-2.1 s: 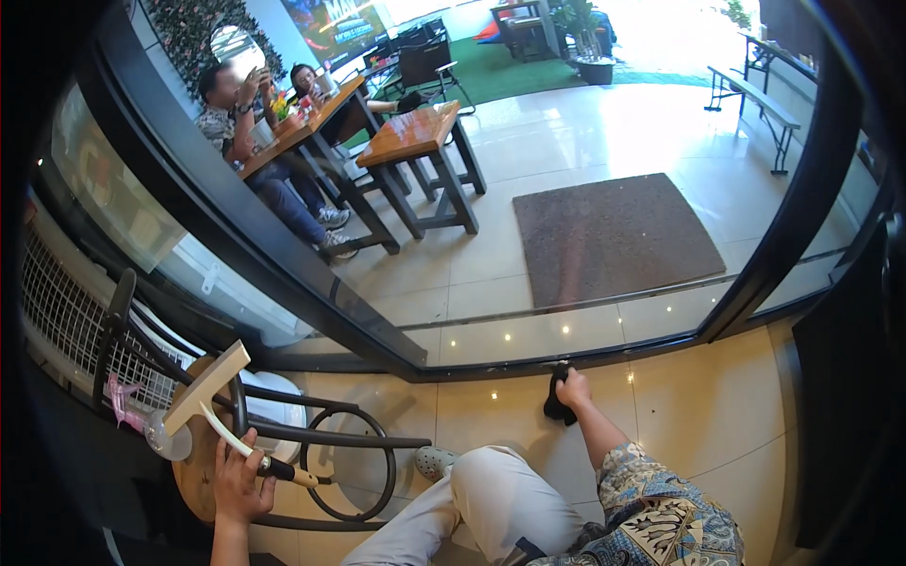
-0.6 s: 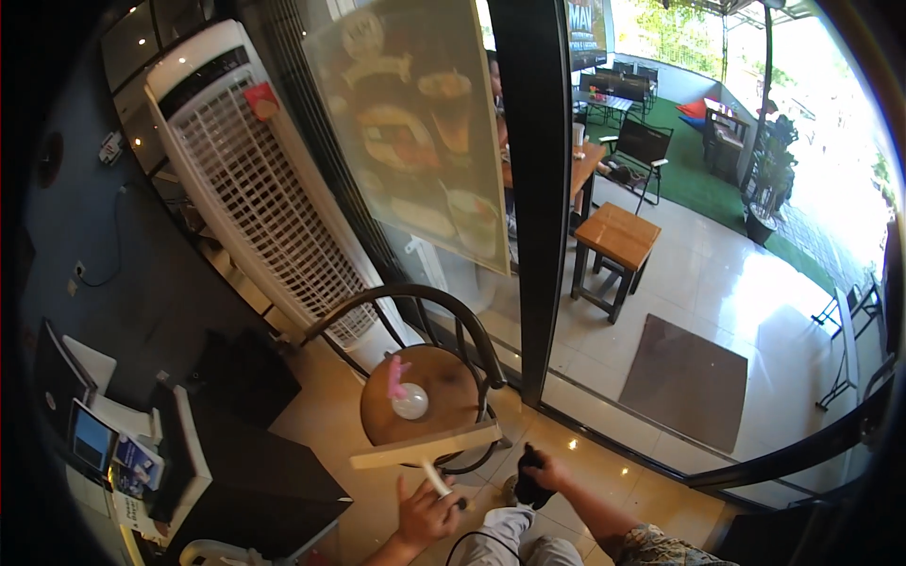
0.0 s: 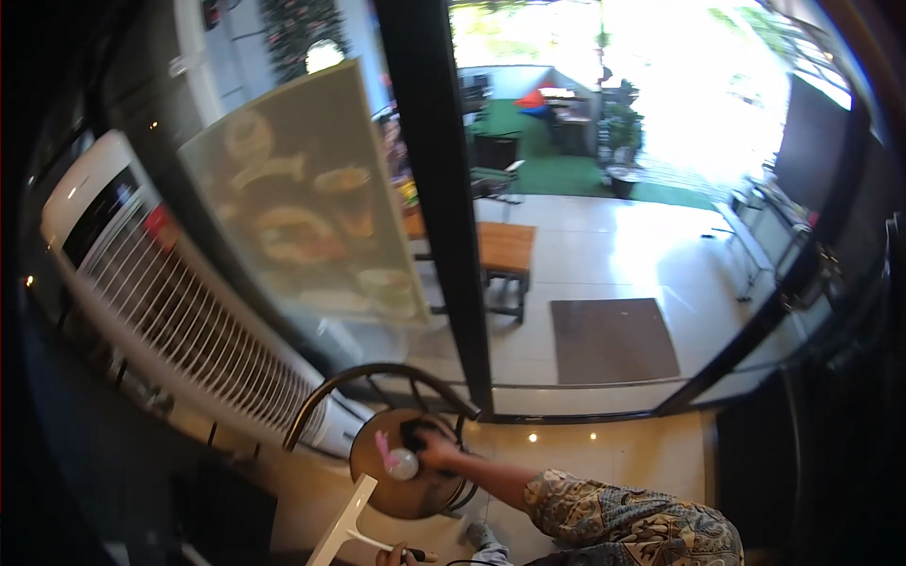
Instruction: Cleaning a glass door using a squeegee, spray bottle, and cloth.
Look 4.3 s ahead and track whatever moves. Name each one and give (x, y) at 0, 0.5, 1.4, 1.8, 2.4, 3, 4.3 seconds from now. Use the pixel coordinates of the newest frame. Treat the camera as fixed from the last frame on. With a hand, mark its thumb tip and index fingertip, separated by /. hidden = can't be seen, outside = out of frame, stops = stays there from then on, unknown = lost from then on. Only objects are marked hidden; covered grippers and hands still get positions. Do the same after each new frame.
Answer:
cream squeegee with black grip: (354, 535) (480, 411) outside (672, 544) outside outside (787, 528)
clear spray bottle with pink trigger: (398, 461) (398, 461) (417, 457) (424, 455) (700, 472) (770, 477) (751, 419)
left hand: (415, 551)/(411, 545) (456, 469)/(448, 454) (395, 441)/(385, 423) (417, 447)/(413, 427) (679, 506)/(676, 425) (774, 460)/(778, 433) (758, 403)/(755, 400)
right hand: (422, 455)/(421, 436) (477, 479)/(476, 451) outside outside outside outside (772, 537)/(768, 547)

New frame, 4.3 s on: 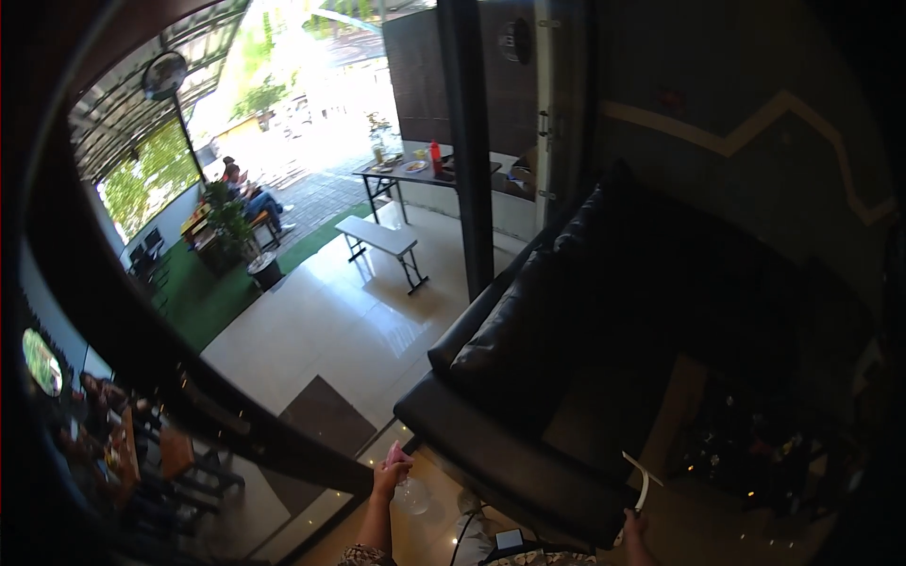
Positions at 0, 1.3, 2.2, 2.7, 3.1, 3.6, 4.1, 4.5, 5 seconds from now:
cream squeegee with black grip: (644, 483) (668, 528) (688, 507) (654, 371) (385, 345) (267, 384) (224, 430) (224, 444) (169, 495)
clear spray bottle with pink trigger: (408, 487) (407, 463) (426, 482) (330, 429) (336, 477) (305, 489) (282, 443) (269, 437) (209, 342)
left hand: (405, 465)/(405, 459) (416, 440)/(424, 440) (421, 471)/(421, 464) (325, 411)/(310, 378) (364, 463)/(345, 418) (314, 461)/(313, 417) (313, 429)/(290, 403) (314, 440)/(268, 406) (219, 466)/(195, 451)
right hand: (624, 512)/(635, 513) (649, 544)/(645, 553) (685, 509)/(685, 512) (631, 410)/(634, 409) (415, 415)/(417, 391) (322, 427)/(310, 404) (319, 468)/(300, 418) (279, 449)/(262, 414) (203, 299)/(193, 240)

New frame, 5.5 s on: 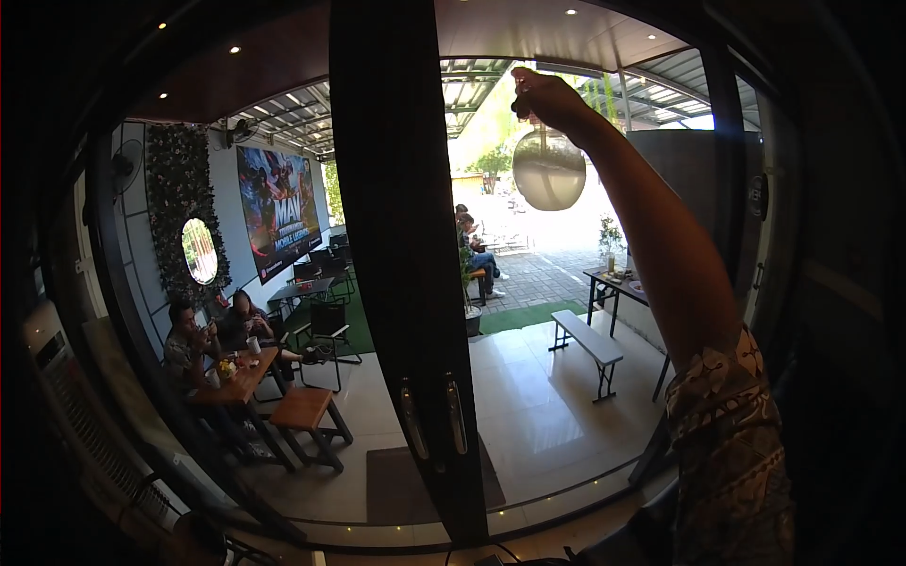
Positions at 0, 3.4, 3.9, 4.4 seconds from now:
clear spray bottle with pink trigger: (546, 156) (580, 246) (552, 330) (637, 320)
right hand: (516, 107)/(515, 79) (557, 202)/(549, 175) (538, 281)/(534, 249) (630, 283)/(627, 255)

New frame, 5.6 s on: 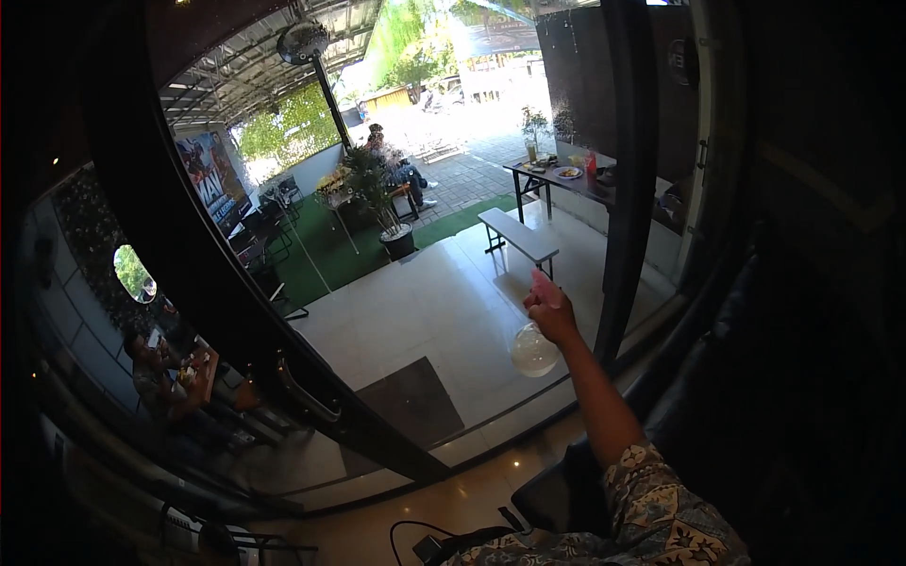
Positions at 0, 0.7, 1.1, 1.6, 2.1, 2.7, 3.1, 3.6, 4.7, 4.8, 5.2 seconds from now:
clear spray bottle with pink trigger: (537, 338) (434, 430) (535, 392) (563, 412) (482, 475) (547, 464) (520, 495) (521, 492) (412, 556) outside outside
right hand: (531, 308)/(530, 275) (424, 407)/(425, 397) (531, 364)/(532, 355) (561, 387)/(564, 370) (472, 462)/(476, 455) (548, 439)/(556, 434) (509, 477)/(512, 472) (512, 474)/(514, 467) (408, 556)/(400, 535) outside/(362, 546) outside

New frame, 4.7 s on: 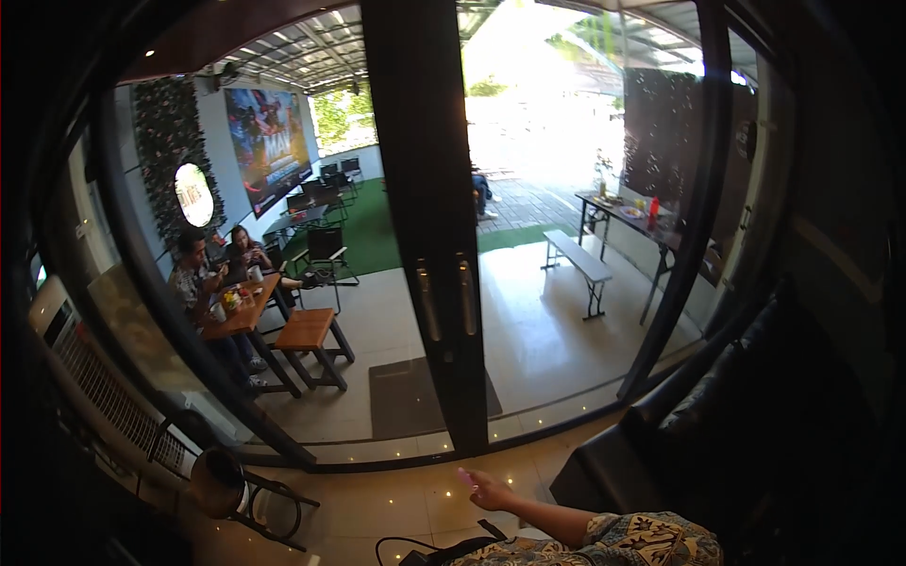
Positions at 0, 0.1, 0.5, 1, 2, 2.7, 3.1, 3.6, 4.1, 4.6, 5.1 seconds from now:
cream squeegee with black grip: (296, 565) (290, 563) (283, 512) (216, 465) (196, 372) (316, 435) (362, 470) (471, 523) (580, 433) (621, 194) outside
clear spray bottle with pink trigger: (474, 495) (443, 504) (336, 514) (247, 482) (195, 499) hidden hidden hidden hidden hidden hidden
left hand: outside outside (351, 536)/(322, 517) (260, 478)/(251, 473) (172, 492)/(175, 484) (208, 421)/(213, 422) (213, 421)/(219, 423) (250, 466)/(259, 471) (325, 458)/(327, 462) (379, 370)/(383, 359) (395, 338)/(384, 322)
right hand: (471, 494)/(466, 473) (440, 502)/(428, 479) (340, 520)/(312, 493) (254, 489)/(232, 466) (202, 393)/(194, 388) (311, 449)/(323, 443) (357, 490)/(359, 491) (450, 550)/(468, 539) (541, 499)/(539, 494) (655, 264)/(664, 254) outside

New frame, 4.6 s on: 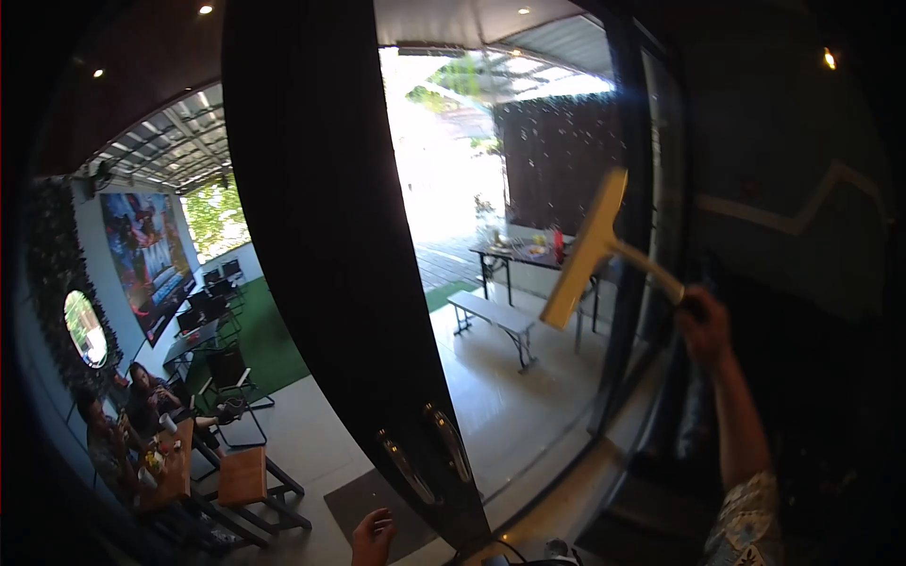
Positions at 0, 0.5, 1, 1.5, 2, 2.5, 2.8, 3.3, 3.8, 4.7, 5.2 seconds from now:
cream squeegee with black grip: (620, 250) outside outside outside outside outside (480, 13) (515, 43) (538, 47) (599, 50) (602, 55)
left hand: (392, 525)/(388, 510) (405, 493)/(378, 477) (410, 488)/(403, 481) (409, 497)/(409, 492) (368, 533)/(361, 525) (348, 549)/(355, 539) (338, 509)/(337, 499) (331, 486)/(322, 475) (322, 496)/(315, 485) (326, 485)/(323, 478) (338, 482)/(327, 483)
right hand: (678, 315)/(681, 301) outside outside outside outside outside (567, 9)/(565, 10) (589, 44)/(589, 47) (602, 56)/(604, 60) (635, 82)/(636, 89) (625, 93)/(631, 87)

